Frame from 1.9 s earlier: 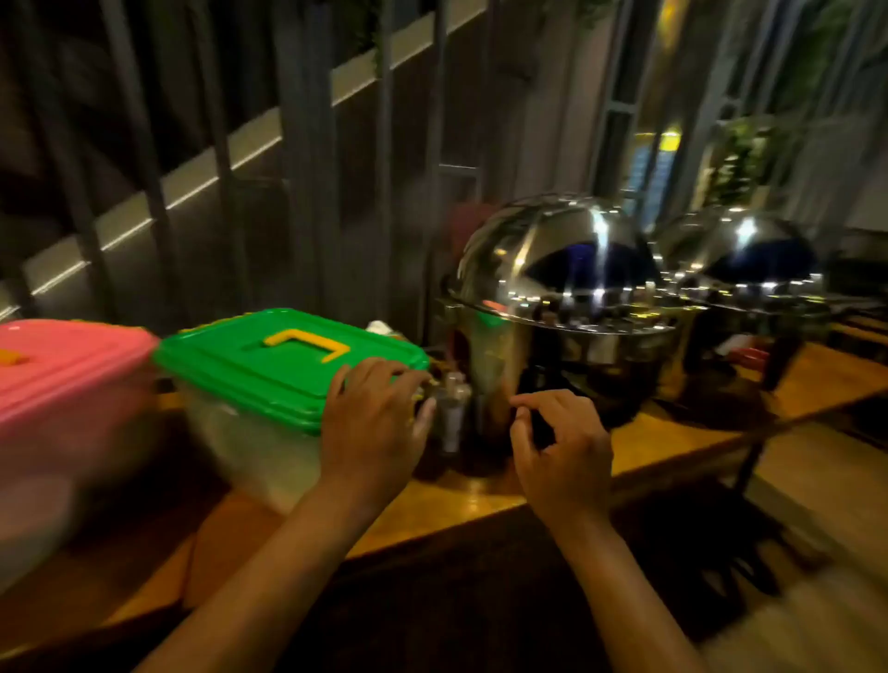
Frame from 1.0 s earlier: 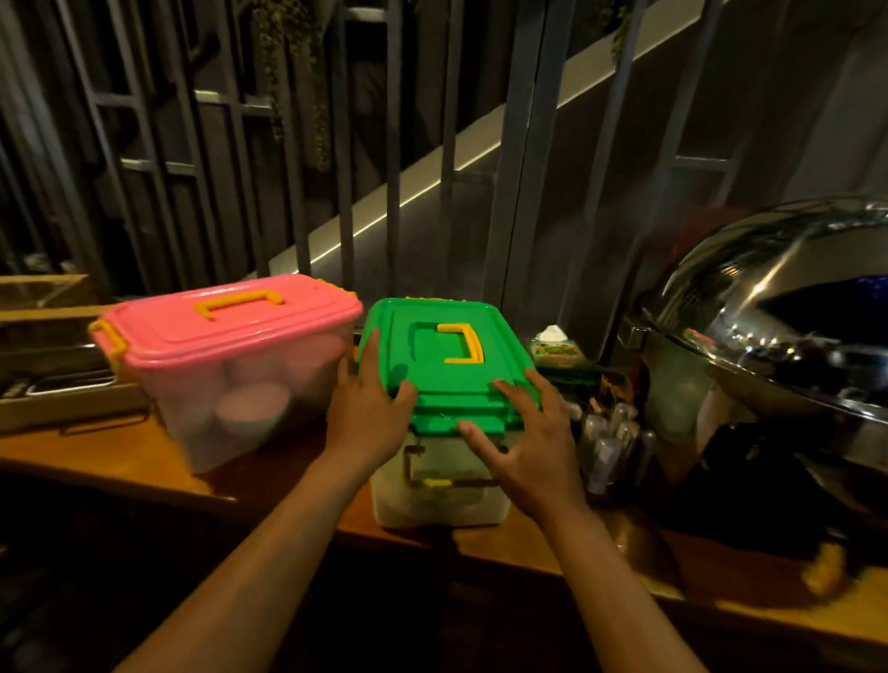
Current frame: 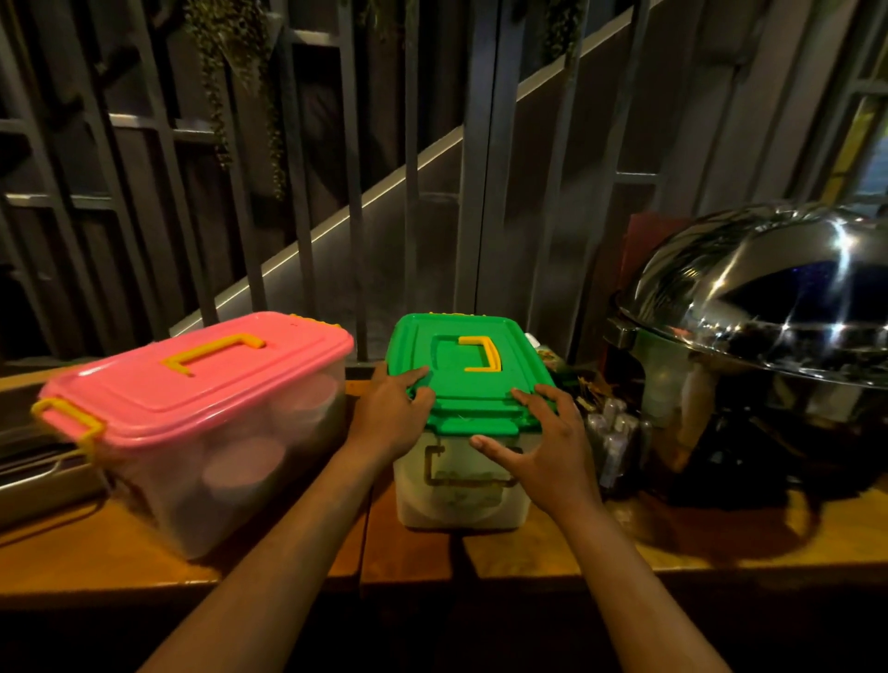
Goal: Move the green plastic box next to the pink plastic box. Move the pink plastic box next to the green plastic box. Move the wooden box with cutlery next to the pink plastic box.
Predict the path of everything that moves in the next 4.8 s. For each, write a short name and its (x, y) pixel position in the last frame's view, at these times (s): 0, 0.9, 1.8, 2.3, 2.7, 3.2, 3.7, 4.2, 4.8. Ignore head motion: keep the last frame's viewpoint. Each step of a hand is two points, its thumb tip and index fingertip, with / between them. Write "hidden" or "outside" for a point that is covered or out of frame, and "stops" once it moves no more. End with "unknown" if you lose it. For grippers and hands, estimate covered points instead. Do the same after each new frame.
plastic box with green lid: (463, 411) (489, 411) stops
plastic box with pink lid: (211, 416) (226, 411) (317, 412) (329, 408) (372, 399) stops
wooden box with black chopsticks: (35, 465) (35, 465) (35, 465) (35, 465) (35, 465) (37, 445) (48, 458) (112, 450) (171, 436)
left hand: (421, 384)/(425, 366) (65, 413)/(82, 386) (229, 386)/(201, 373) (237, 386)/(219, 371) outside outside outside outside (38, 438)/(34, 409)
right hand: (478, 438)/(515, 391) (85, 444)/(132, 385) (253, 432)/(299, 399) (265, 425)/(312, 397) (62, 451)/(91, 406) outside outside outside/(14, 437) (97, 482)/(132, 433)

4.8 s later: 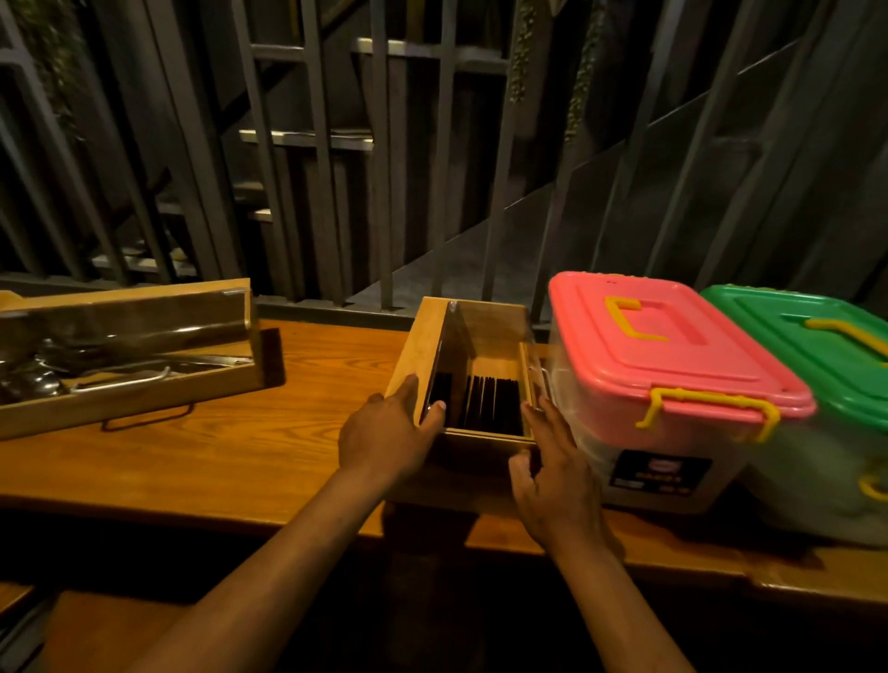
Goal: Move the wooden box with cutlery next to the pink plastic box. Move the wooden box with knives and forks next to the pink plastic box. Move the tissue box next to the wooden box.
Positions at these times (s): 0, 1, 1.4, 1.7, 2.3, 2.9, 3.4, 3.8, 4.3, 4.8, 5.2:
wooden box with black chopsticks: (472, 395) (326, 340) stops
wooden box with metal cutlery: (125, 357) (164, 350) (176, 353) (160, 361) (191, 363) (268, 373) (347, 377) (352, 373) (361, 369) (375, 363) (375, 363)
left hand: (438, 396)/(408, 363) (6, 369)/(5, 348) outside outside outside (94, 386)/(90, 357) (227, 386)/(202, 353) (240, 381)/(218, 347) (150, 413)/(160, 382) outside outside
right hand: (517, 450)/(525, 400) (88, 412)/(105, 364) (14, 414)/(35, 361) outside/(2, 358) (59, 409)/(86, 362) (161, 430)/(189, 384) (283, 434)/(301, 386) (299, 435)/(316, 389) (225, 442)/(242, 390) outside outside

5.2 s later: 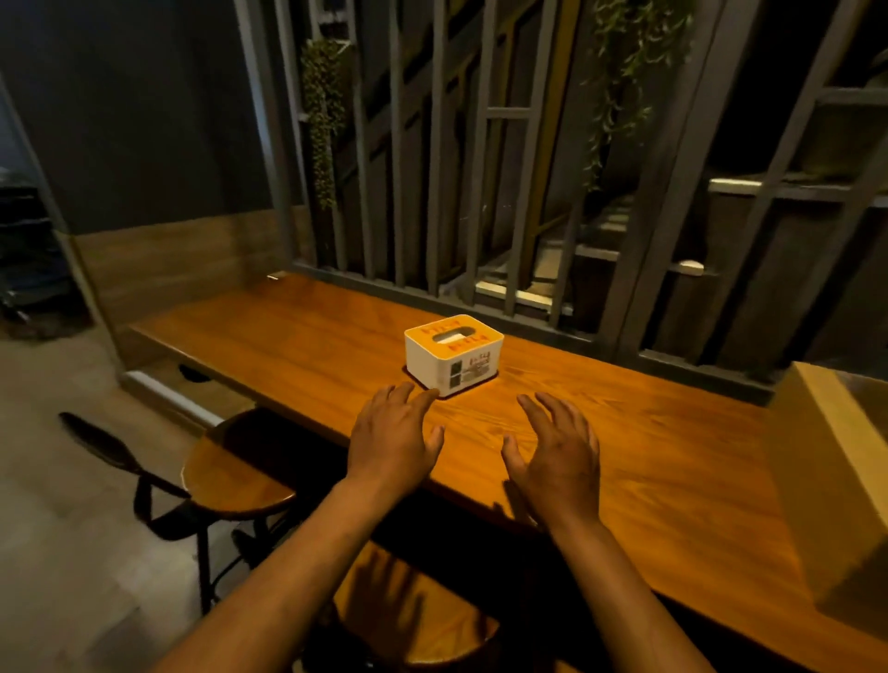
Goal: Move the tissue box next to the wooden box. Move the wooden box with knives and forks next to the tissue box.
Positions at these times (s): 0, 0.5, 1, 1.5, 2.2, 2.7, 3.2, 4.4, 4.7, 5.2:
wooden box with metal cutlery: (839, 479) (839, 479) (839, 479) (839, 479) (839, 479) (839, 479) (839, 479) outside outside (881, 469)
white tissue box with orange top: (454, 354) (456, 353) (476, 369) (618, 435) (704, 436) (709, 384) (712, 378) (724, 384) stops
left hand: (443, 416)/(433, 378) (439, 332)/(421, 315) (463, 356)/(454, 347) (596, 420)/(580, 403) (686, 456)/(699, 421) (690, 420)/(700, 374) (683, 415)/(701, 365) outside outside outside
right hand: (507, 433)/(521, 392) (486, 397)/(495, 364) (469, 390)/(485, 353) (614, 466)/(635, 426) (743, 480)/(744, 430) (731, 445)/(738, 382) (730, 441)/(736, 376) outside outside outside

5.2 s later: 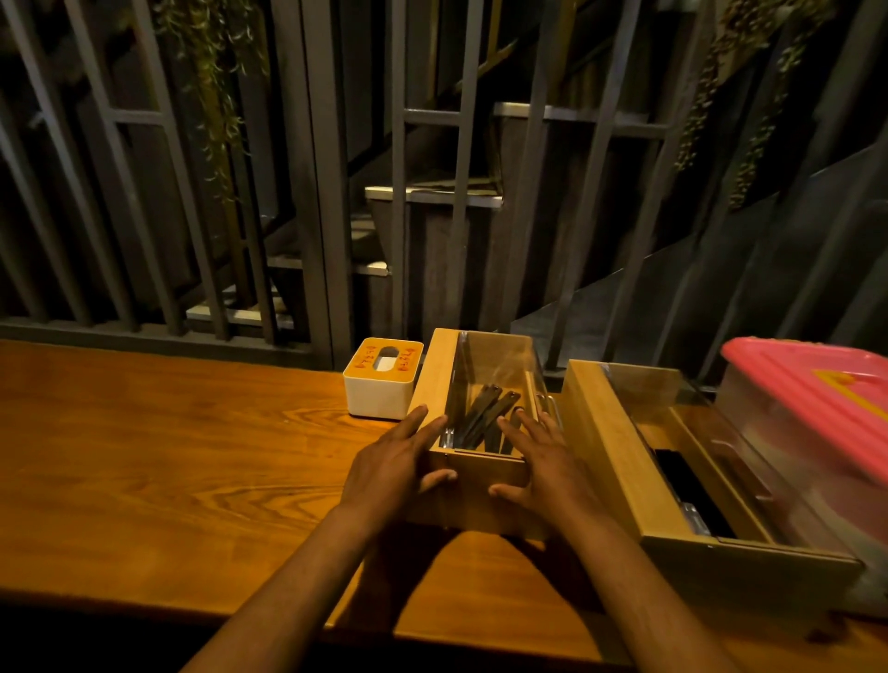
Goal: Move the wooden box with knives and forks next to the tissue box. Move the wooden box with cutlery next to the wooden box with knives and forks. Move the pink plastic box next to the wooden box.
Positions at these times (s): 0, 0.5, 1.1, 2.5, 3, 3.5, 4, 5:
plastic box with pink lid: (821, 444) (821, 444) (821, 444) (821, 444) (821, 444) (821, 444) (821, 444) (757, 447)
wooden box with black chopsticks: (687, 483) (687, 483) (687, 483) (638, 448) (635, 437) (636, 431) (645, 441) (645, 441)
left hand: (454, 467)/(444, 408) (453, 460)/(443, 404) (448, 459)/(439, 406) (662, 504)/(656, 454) (649, 482)/(644, 438) (648, 484)/(646, 433) outside/(883, 470) outside
right hand: (491, 482)/(502, 409) (491, 475)/(499, 404) (491, 480)/(500, 406) (702, 526)/(703, 449) (688, 506)/(688, 434) (698, 512)/(688, 432) outside outside

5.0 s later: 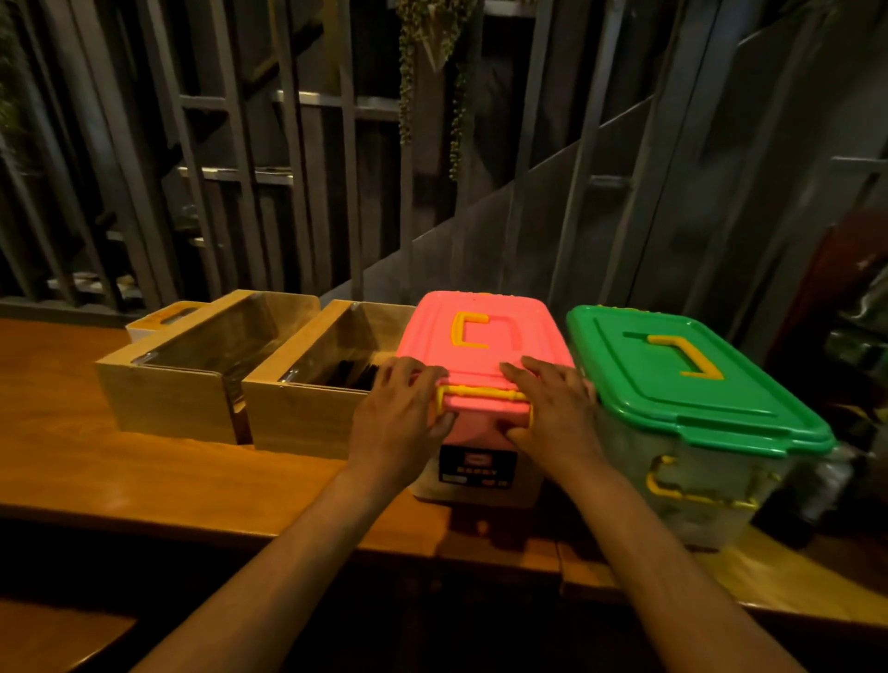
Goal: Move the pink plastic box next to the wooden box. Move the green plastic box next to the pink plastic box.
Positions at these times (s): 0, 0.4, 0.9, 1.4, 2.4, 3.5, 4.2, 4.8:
plastic box with green lid: (694, 416) (694, 416) (694, 416) (694, 416) (652, 413) (602, 380) (602, 377) (609, 374)
plastic box with pink lid: (480, 391) (480, 373) stops
left hand: (451, 409)/(440, 372) (444, 390)/(441, 348) (445, 378)/(443, 338) (443, 374)/(442, 336) (705, 453)/(674, 395) (654, 394)/(615, 365) (649, 390)/(612, 360) (646, 415)/(627, 355)
right hand: (505, 432)/(506, 363) (494, 413)/(498, 348) (489, 396)/(496, 337) (488, 393)/(496, 334) (741, 469)/(741, 396) (676, 406)/(681, 353) (678, 399)/(683, 348) (688, 438)/(718, 351)

